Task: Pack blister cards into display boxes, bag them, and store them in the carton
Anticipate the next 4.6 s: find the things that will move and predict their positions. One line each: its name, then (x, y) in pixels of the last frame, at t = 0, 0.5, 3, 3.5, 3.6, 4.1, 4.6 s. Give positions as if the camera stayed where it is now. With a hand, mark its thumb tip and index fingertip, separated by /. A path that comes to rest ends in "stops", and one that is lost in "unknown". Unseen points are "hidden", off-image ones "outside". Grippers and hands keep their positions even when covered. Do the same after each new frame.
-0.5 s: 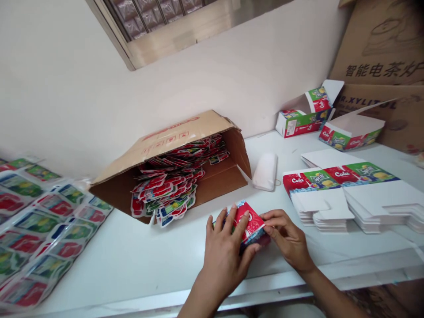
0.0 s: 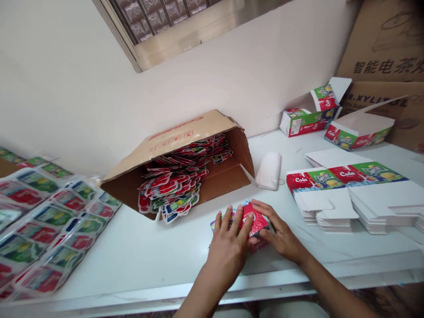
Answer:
Cola and Sprite display box: (244, 226) (233, 221) (227, 239) stops
clear plastic bag: hidden hidden hidden (213, 182) (214, 185) (202, 177) (204, 174)
left hand: (252, 238)/(252, 217) (214, 235)/(217, 219) (205, 204)/(185, 184) (198, 203)/(206, 204) (191, 196)/(199, 204) (187, 185)/(196, 203) (198, 198)/(183, 189)
right hand: (261, 232)/(254, 207) (252, 263)/(253, 231) unknown

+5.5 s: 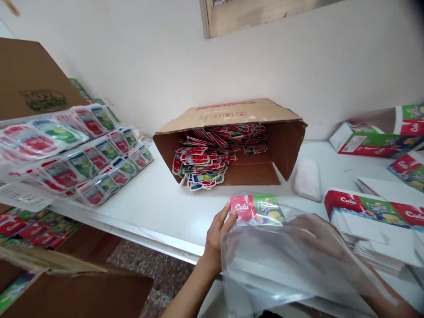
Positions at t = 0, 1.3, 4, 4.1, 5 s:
clear plastic bag: (285, 261) (275, 256) (256, 230) (258, 229) (249, 219)
left hand: (235, 232)/(234, 210) (247, 245)/(229, 210) unknown
right hand: (296, 233)/(286, 232) (281, 230)/(271, 197) (269, 228)/(269, 194) (273, 232)/(271, 196) (275, 212)/(266, 204)

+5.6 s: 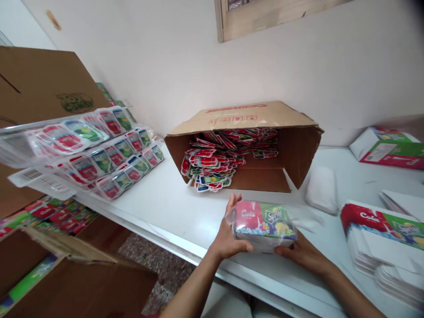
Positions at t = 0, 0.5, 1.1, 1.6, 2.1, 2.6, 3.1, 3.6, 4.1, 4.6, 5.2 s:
Cola and Sprite display box: (264, 226) (265, 226) (257, 215) (257, 210) (255, 209) (257, 210) (255, 212) (259, 219) (261, 224) (261, 225) (258, 218)
clear plastic bag: (268, 226) (267, 225) (257, 221) (259, 219) (257, 217) (257, 218) (256, 217) (259, 226) (261, 231) (260, 228) (259, 224)
left hand: (253, 252)/(238, 198) (246, 242)/(236, 201) (254, 227)/(245, 208) (254, 226)/(237, 203) (249, 219)/(241, 208) (245, 214)/(244, 214) (249, 223)/(239, 210) (245, 222)/(243, 212) (243, 219)/(243, 227) (240, 230)/(246, 230) (252, 231)/(239, 208)
right hand: (277, 245)/(271, 220) (279, 248)/(276, 215) (276, 232)/(267, 213) (279, 225)/(280, 209) (270, 214)/(270, 210) (268, 214)/(269, 219) (256, 212)/(257, 217) (253, 216)/(258, 222) (250, 223)/(254, 228) (253, 245)/(249, 235) (275, 242)/(276, 226)

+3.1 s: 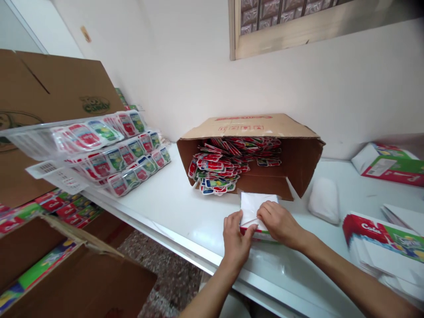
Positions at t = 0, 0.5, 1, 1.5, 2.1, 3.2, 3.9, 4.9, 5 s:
Cola and Sprite display box: (259, 215) (263, 221) (266, 226) (266, 227) (261, 221) (256, 217) (257, 219) (260, 220) (261, 221)
clear plastic bag: (260, 220) (263, 229) (266, 233) (265, 229) (261, 227) (257, 229) (257, 224) (260, 223) (261, 224)
left hand: (253, 225)/(243, 212) (250, 223)/(247, 215) (248, 221)/(247, 229) (245, 231)/(250, 232) (256, 233)/(244, 211) (261, 230)/(249, 212) (254, 231)/(239, 213) (243, 243)/(247, 232) (237, 241)/(245, 235)
right hand: (260, 214)/(261, 220) (257, 218)/(262, 224) (255, 224)/(258, 230) (257, 245)/(253, 236) (278, 245)/(279, 229) (285, 257)/(279, 245) (266, 223)/(265, 228) (250, 231)/(252, 230) (247, 236)/(248, 225)

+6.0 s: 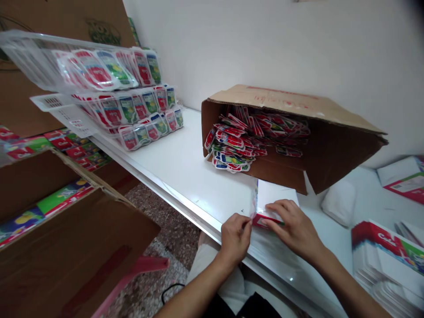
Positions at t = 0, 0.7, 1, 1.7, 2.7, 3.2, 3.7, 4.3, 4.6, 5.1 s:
clear plastic bag: (274, 208) (274, 208) (276, 208) (277, 213) (277, 213) (277, 213) (277, 213) (277, 213) (279, 218) (277, 218)
left hand: (250, 222)/(255, 224) (260, 221)/(257, 203) (262, 218)/(262, 205) (248, 228)/(247, 221) (252, 235)/(249, 246) (245, 230)/(239, 229) (263, 224)/(278, 224) (245, 223)/(262, 225) (239, 227)/(254, 238) (241, 227)/(245, 235)
right hand: (267, 218)/(267, 210) (279, 223)/(276, 219) (281, 228)/(278, 227) (299, 243)/(295, 227) (249, 248)/(248, 253) unknown

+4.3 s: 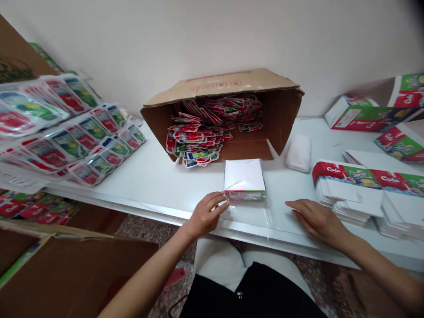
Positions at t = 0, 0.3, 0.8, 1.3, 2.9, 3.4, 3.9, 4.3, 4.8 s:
Cola and Sprite display box: (244, 179) (244, 179) (244, 179) (244, 179) (249, 180) (246, 180) (247, 181) (210, 226) outside
clear plastic bag: (246, 190) (247, 192) (246, 192) (245, 182) (249, 183) (246, 182) (247, 181) (209, 224) outside
left hand: (218, 208)/(231, 204) (216, 214)/(230, 217) (220, 213)/(224, 218) (223, 202)/(226, 205) (224, 193)/(225, 191) (239, 173)/(228, 166) (233, 179)/(227, 169) (141, 261)/(192, 218) unknown
right hand: (297, 212)/(284, 206) (283, 212)/(268, 216) (275, 214)/(273, 217) (276, 197)/(274, 203) (271, 190)/(269, 190) (252, 175)/(258, 163) (265, 180)/(259, 181) (222, 199)/(220, 192) outside

